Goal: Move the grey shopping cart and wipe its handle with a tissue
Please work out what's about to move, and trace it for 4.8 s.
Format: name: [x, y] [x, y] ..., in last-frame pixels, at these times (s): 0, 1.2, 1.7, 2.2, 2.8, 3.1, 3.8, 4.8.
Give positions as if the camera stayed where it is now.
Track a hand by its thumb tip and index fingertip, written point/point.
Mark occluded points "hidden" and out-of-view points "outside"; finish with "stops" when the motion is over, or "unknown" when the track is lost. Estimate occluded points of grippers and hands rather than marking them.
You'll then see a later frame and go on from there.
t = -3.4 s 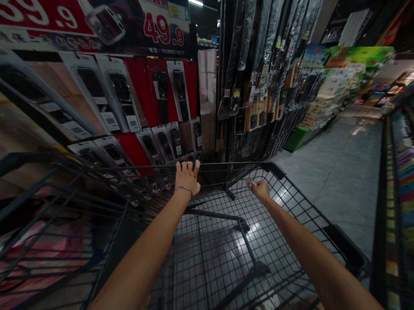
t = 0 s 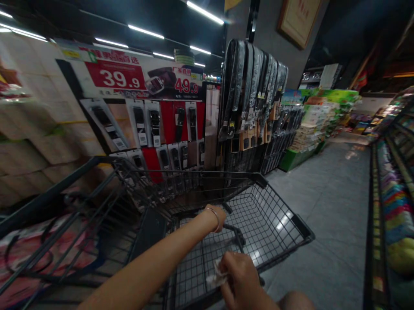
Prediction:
grey shopping cart: [188, 232] [156, 216] [159, 218] [161, 205] [158, 200] [159, 201] stops
crumpled white tissue: [218, 275] [180, 218] [177, 228] [187, 214] [184, 215] [190, 219] [179, 219] [231, 199]
left hand: [218, 231]/[222, 225] [150, 227]/[146, 243] [151, 222]/[146, 234] [157, 209]/[150, 222] [163, 204]/[159, 215] [166, 204]/[160, 216] [169, 227]/[169, 210] [171, 225]/[171, 212]
right hand: [227, 282]/[222, 276] [187, 221]/[178, 221] [175, 221]/[171, 225] [190, 221]/[189, 216] [185, 217]/[182, 215] [190, 217]/[192, 218] [182, 220]/[180, 221] [228, 200]/[231, 199]

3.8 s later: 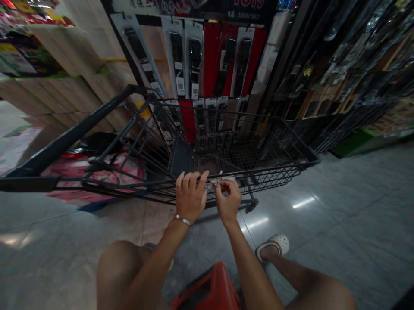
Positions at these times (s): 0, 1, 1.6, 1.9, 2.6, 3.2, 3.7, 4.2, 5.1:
grey shopping cart: [197, 159] [199, 160] [207, 161] [215, 161] [219, 164] [219, 166] [221, 163] stops
crumpled white tissue: [217, 183] [277, 176] [275, 175] [281, 176] [273, 187] [292, 172] [278, 178] [286, 176] [299, 173]
left hand: [205, 187]/[207, 171] [209, 187]/[209, 173] [206, 188]/[207, 173] [208, 189]/[211, 174] [208, 193]/[212, 178] [211, 192]/[213, 180] [211, 192]/[210, 180] [209, 192]/[210, 181] [210, 194]/[212, 183]
right hand: [221, 185]/[218, 185] [274, 176]/[277, 176] [269, 175]/[269, 175] [276, 176]/[276, 175] [267, 187]/[266, 188] [289, 172]/[290, 172] [280, 177]/[278, 180] unknown

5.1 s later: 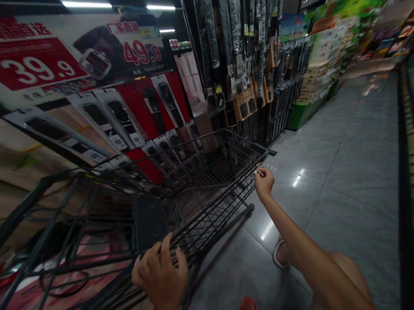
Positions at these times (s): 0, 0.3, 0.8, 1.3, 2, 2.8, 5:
grey shopping cart: [171, 208] [172, 208] [173, 209] [171, 210] [169, 211] [171, 209] [154, 231]
crumpled white tissue: [258, 171] [258, 178] [251, 192] [244, 198] [236, 199] [234, 206] hidden
left hand: [174, 249]/[169, 235] [175, 248]/[171, 237] [176, 249]/[171, 239] [178, 248]/[173, 238] [176, 249]/[172, 240] [176, 247]/[172, 240] [180, 259]/[179, 244]
right hand: [257, 174]/[256, 172] [256, 180]/[256, 178] [248, 194]/[249, 192] [241, 194]/[243, 198] [233, 201]/[234, 201] [231, 209]/[235, 208] unknown

